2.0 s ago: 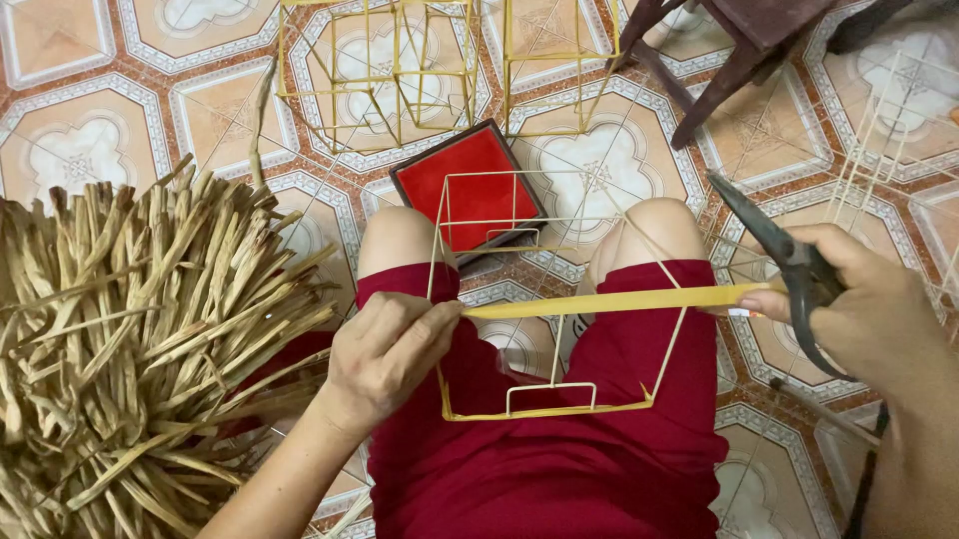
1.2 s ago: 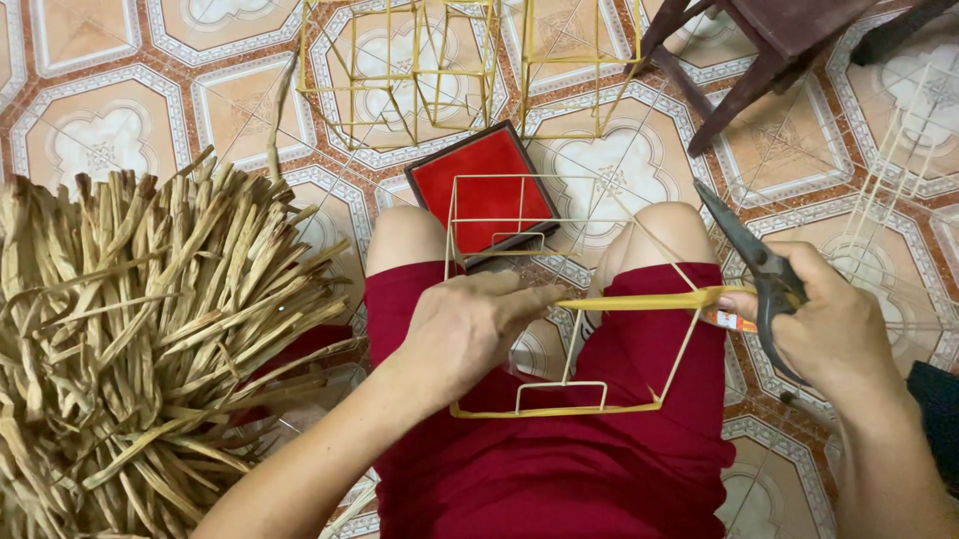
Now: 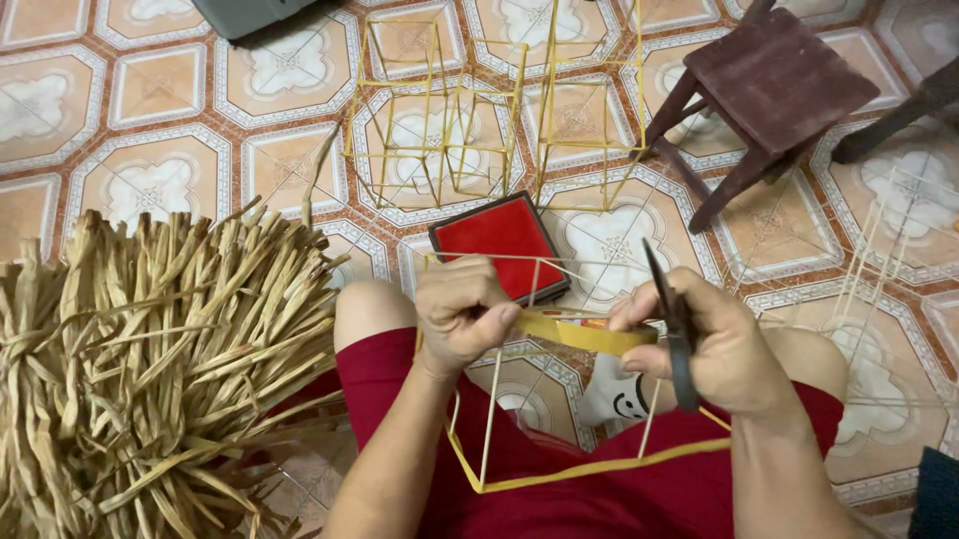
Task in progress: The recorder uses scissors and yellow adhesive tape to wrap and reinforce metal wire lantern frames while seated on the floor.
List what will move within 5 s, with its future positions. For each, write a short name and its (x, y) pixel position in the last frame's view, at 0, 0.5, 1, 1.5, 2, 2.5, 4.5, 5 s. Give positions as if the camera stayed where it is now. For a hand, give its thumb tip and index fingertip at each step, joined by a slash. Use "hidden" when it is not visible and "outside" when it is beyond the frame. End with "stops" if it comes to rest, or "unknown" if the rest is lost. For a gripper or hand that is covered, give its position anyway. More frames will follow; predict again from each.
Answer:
rectangular wire lantern frame: (599, 367) (600, 346) (598, 353) (596, 360) (597, 359) (579, 354) (579, 364) (581, 367)
roll of yellow adhesive tape: (592, 332) (569, 332) (721, 357) (858, 379) (793, 371) (785, 373) hidden (742, 312)
large dark scissors: (674, 317) (626, 340) (788, 355) (941, 369) (853, 353) (862, 362) hidden (801, 277)
left hand: (520, 303)/(505, 318) (487, 304)/(491, 295) (455, 326)/(453, 332) (436, 330)/(438, 338) (529, 333)/(528, 313) (638, 341)/(620, 308) (483, 356)/(485, 353) (482, 345)/(477, 337)
right hand: (629, 363)/(629, 317) (585, 373)/(602, 319) unknown

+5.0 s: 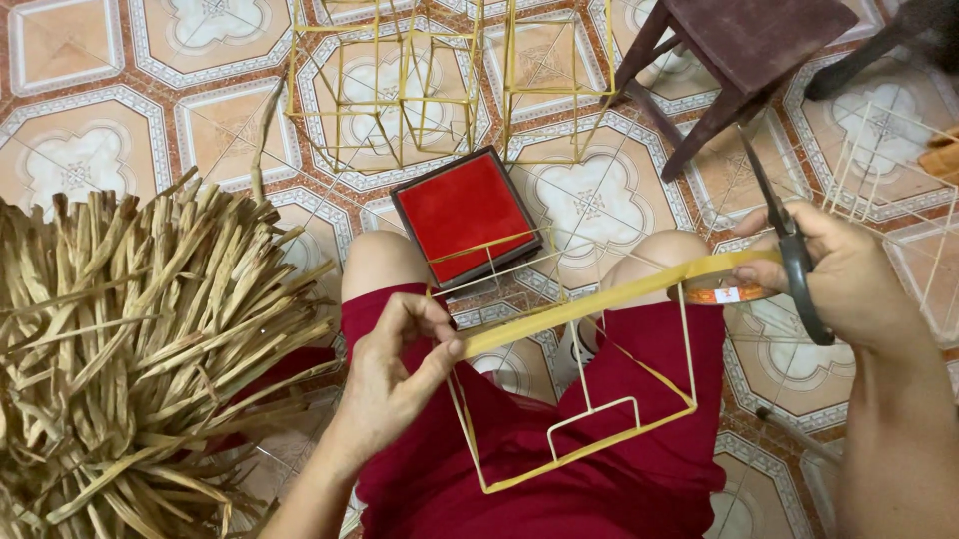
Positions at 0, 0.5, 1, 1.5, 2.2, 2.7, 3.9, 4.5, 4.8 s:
rectangular wire lantern frame: (562, 356) (563, 348) (538, 345) (493, 317) (528, 307) (530, 267) (538, 278) (542, 268) (523, 277)
roll of yellow adhesive tape: (727, 280) (700, 291) (690, 283) (483, 274) (423, 245) (467, 275) (735, 232) (749, 239) (743, 241)
large dark scissors: (788, 240) (780, 257) (758, 257) (537, 240) (455, 239) (541, 275) (744, 186) stops
left hand: (454, 342)/(449, 332) (562, 300)/(552, 301) (646, 272)/(622, 292) (422, 266)/(400, 300) (376, 223)/(384, 225) (378, 242)/(386, 228) (398, 219)/(404, 218) (558, 195)/(542, 192) (661, 230)/(664, 212)
right hand: (743, 264)/(739, 235) (734, 273)/(731, 249) (711, 288)/(707, 259) (503, 302)/(494, 242) (437, 274)/(444, 224) (505, 320)/(500, 250) (715, 222)/(741, 211) (710, 214)/(755, 215) (714, 222)/(756, 218)

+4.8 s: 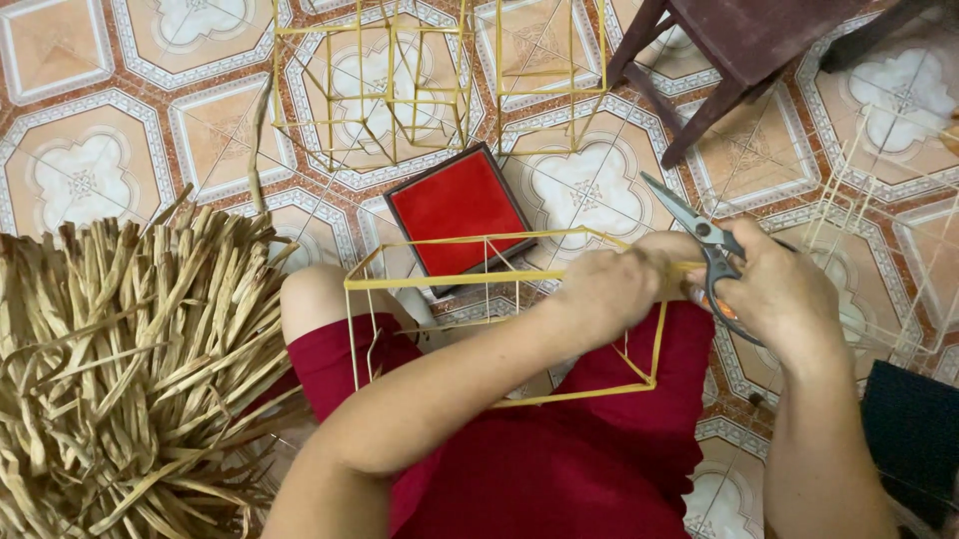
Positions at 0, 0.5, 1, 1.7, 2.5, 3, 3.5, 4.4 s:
rectangular wire lantern frame: (506, 314) (501, 324) (491, 321) (492, 318) (499, 318) (500, 312) (494, 314) (482, 315)
roll of yellow adhesive tape: (710, 292) (725, 291) (723, 299) (740, 276) (750, 272) (795, 133) (251, 231) (263, 267)
large dark scissors: (707, 243) (776, 269) (803, 364) (695, 363) (687, 346) (746, 300) (685, 235) (368, 243)
left hand: (634, 279)/(638, 258) (687, 258)/(676, 233) (677, 281)/(704, 272) (686, 278)/(702, 268) (699, 274)/(712, 270) (721, 211)/(737, 173) (290, 293)/(275, 272) (291, 312)/(281, 294)
right hand: (684, 273)/(724, 269) (726, 300)/(747, 262) (759, 348)/(803, 322) (669, 368)/(662, 350) (661, 338)/(654, 323) (688, 304)/(693, 296) (650, 247)/(656, 238) (366, 283)/(374, 245)

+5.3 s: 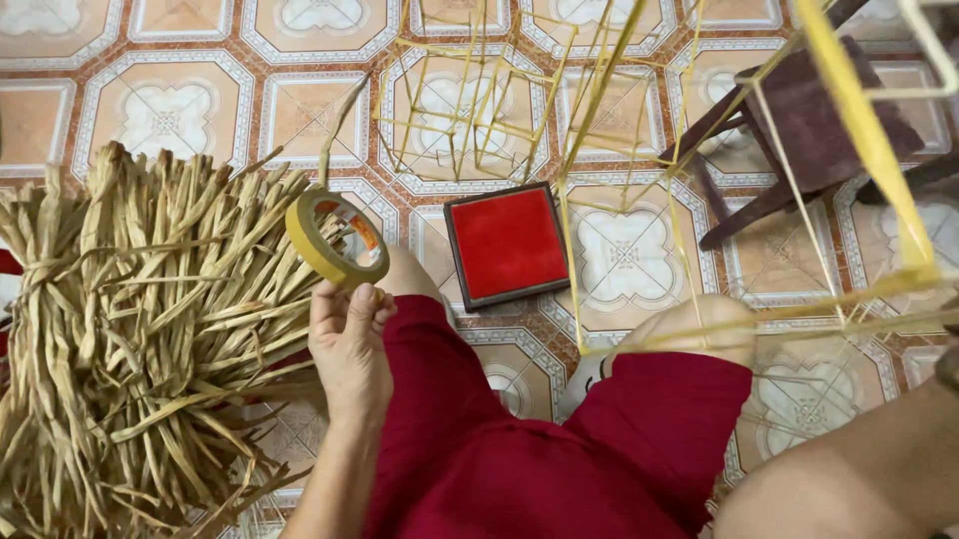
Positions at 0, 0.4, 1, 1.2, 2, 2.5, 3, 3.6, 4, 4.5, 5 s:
rectangular wire lantern frame: (734, 165) (584, 226) (541, 283) (537, 281) (527, 274) (539, 271) (538, 272) (546, 276) (551, 274) (543, 279) (544, 281)
roll of yellow adhesive tape: (337, 238) (363, 238) (423, 239) (467, 281) (580, 417) (579, 401) (700, 415) (700, 369) (698, 361) (688, 332) (701, 338)
large dark scissors: (949, 367) (747, 321) (661, 381) (752, 381) (685, 382) (672, 393) (805, 414) (772, 372) (772, 354) (809, 391) (679, 465)
left hand: (366, 288)/(352, 273) (391, 292)/(381, 274) (437, 301)/(430, 274) (455, 362)/(460, 325) (467, 430)/(487, 393) (469, 367)/(457, 352) (479, 374)/(467, 364) (540, 398)/(573, 353) (592, 373)/(592, 358) (652, 377)/(656, 353) (660, 375)/(669, 356)
right hand: (857, 270)/(870, 253) (690, 312)/(710, 302) (636, 382)/(636, 355) (696, 380)/(703, 338) (641, 429)/(608, 382) (627, 419)/(615, 380) (747, 431)/(726, 390) (726, 385)/(725, 349) (722, 369)/(724, 331) (738, 400)/(779, 362) (671, 508)/(648, 476)

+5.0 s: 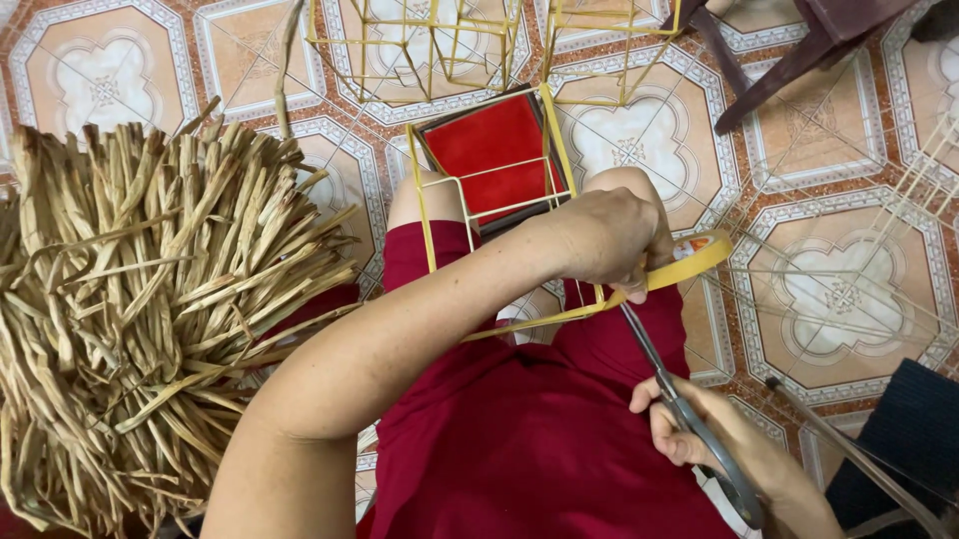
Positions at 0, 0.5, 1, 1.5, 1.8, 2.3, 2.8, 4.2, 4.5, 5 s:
rectangular wire lantern frame: (502, 222) (500, 221) (493, 230) (480, 242) (492, 239) (508, 227) (493, 240) (493, 236) (488, 239) (487, 242)
roll of yellow adhesive tape: (682, 259) (691, 241) (483, 96) (522, 197) (533, 216) (531, 214) (634, 187) (609, 213) (603, 222) (610, 215)
large dark scissors: (671, 392) (647, 363) (609, 312) (688, 178) (638, 155) (619, 154) (704, 81) (679, 185) (749, 207) (620, 309)
left hand: (639, 306)/(649, 283) (660, 283)/(669, 260) (496, 173)/(493, 146) (475, 284)/(494, 246) (449, 239)/(460, 201) (457, 220)/(455, 203) (464, 220)/(449, 217) (571, 218)/(602, 204) (558, 220)/(579, 214) (570, 217)/(588, 208)
right hand: (662, 439)/(642, 404) (639, 376)/(612, 379) (577, 309)/(584, 298) (617, 205)/(638, 129) (584, 204)/(566, 148) (575, 183)/(558, 157) (651, 126)/(618, 103) (636, 205)/(644, 159) (678, 246)/(701, 207) (599, 328)/(588, 316)

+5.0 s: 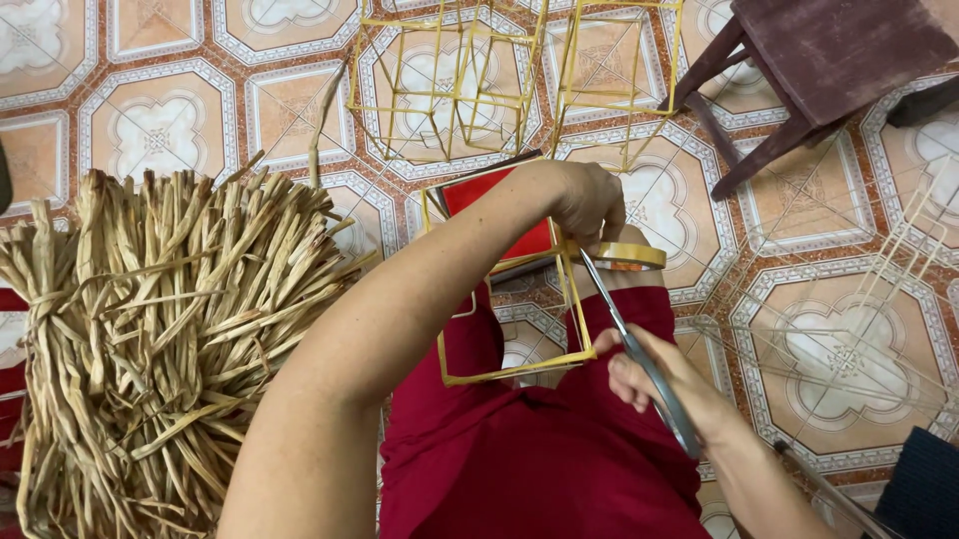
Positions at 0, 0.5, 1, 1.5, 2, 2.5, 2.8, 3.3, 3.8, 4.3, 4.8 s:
rectangular wire lantern frame: (506, 277) (507, 277) (507, 278) (508, 277) (510, 218) (529, 237) (540, 239) (525, 244) (531, 241) stops
roll of yellow adhesive tape: (622, 256) (635, 240) (659, 143) (367, 156) (382, 211) (431, 242) (440, 245) (557, 289) (555, 263) (595, 261) (651, 258)
large dark scissors: (632, 344) (629, 341) (635, 292) (586, 228) (598, 288) (592, 290) (619, 307) (633, 267) (628, 250) (673, 224) (671, 243)
left hand: (585, 256)/(601, 249) (593, 250)/(613, 239) (614, 186)/(625, 170) (388, 202)/(389, 186) (400, 244)/(399, 235) (439, 275)/(439, 264) (450, 287)/(448, 269) (497, 305)/(513, 282) (475, 231)/(476, 210) (487, 234)/(491, 224) (487, 233)/(489, 223)
right hand: (611, 361)/(601, 351) (611, 353)/(599, 351) (607, 296)/(594, 307) (548, 241)/(546, 227) (568, 287)/(575, 272) (572, 302)/(583, 292) (600, 308)/(609, 292) (602, 289)/(588, 246) (590, 259)/(591, 232) (633, 243)/(627, 217) (645, 264)/(663, 227)

